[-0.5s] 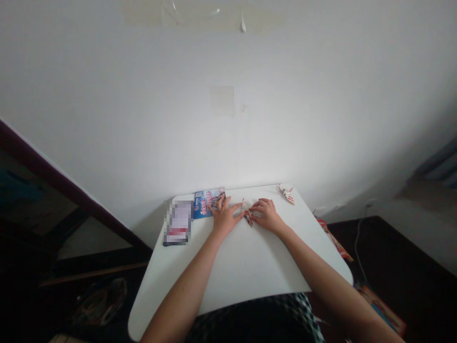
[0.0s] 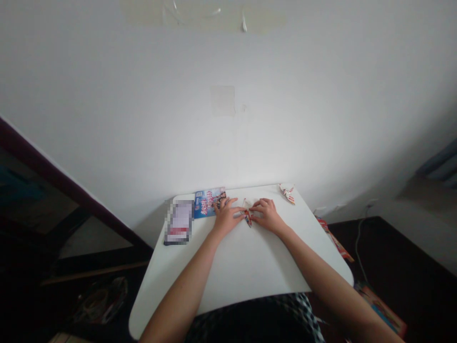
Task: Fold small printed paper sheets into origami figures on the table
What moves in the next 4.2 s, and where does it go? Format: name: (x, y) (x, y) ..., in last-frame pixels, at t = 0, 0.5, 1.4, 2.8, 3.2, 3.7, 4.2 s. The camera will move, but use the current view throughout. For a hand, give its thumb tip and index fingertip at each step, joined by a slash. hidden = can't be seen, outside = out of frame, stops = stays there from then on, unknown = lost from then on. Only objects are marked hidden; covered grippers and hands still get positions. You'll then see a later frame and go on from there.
right hand: (251, 217)/(248, 210) (250, 217)/(249, 211) (251, 217)/(248, 210) (255, 219)/(251, 218) (253, 221)/(252, 220) (252, 217)/(252, 219) (254, 212)/(251, 213)

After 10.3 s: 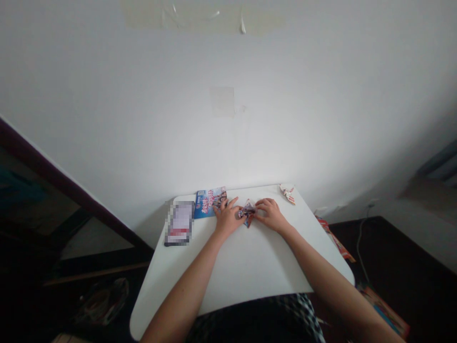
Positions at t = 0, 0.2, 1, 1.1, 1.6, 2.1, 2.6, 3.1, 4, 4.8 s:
left hand: (245, 217)/(244, 213) (245, 217)/(243, 213) (247, 220)/(242, 213) (247, 221)/(242, 213) (247, 221)/(242, 213) (248, 225)/(242, 213) (249, 226)/(242, 213) (249, 226)/(242, 214) (249, 225)/(243, 213) (244, 208)/(245, 208)

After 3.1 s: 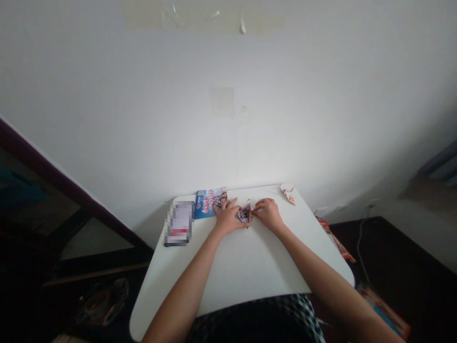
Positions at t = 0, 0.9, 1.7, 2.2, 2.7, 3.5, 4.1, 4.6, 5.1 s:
left hand: (248, 226)/(242, 214) (249, 226)/(242, 213) (243, 208)/(245, 208) (242, 204)/(244, 207) (245, 209)/(243, 210) (247, 209)/(246, 210) (243, 205)/(244, 206) stops

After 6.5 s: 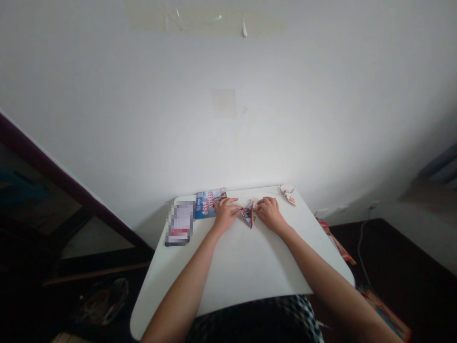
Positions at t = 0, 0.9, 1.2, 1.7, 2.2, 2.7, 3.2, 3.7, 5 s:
right hand: (257, 211)/(255, 212) (255, 212)/(255, 212) (254, 213)/(254, 213) (253, 214)/(253, 214) (253, 214)/(253, 214) (250, 218)/(252, 215) (244, 223)/(250, 211) (248, 233)/(250, 213) (253, 214)/(253, 215)

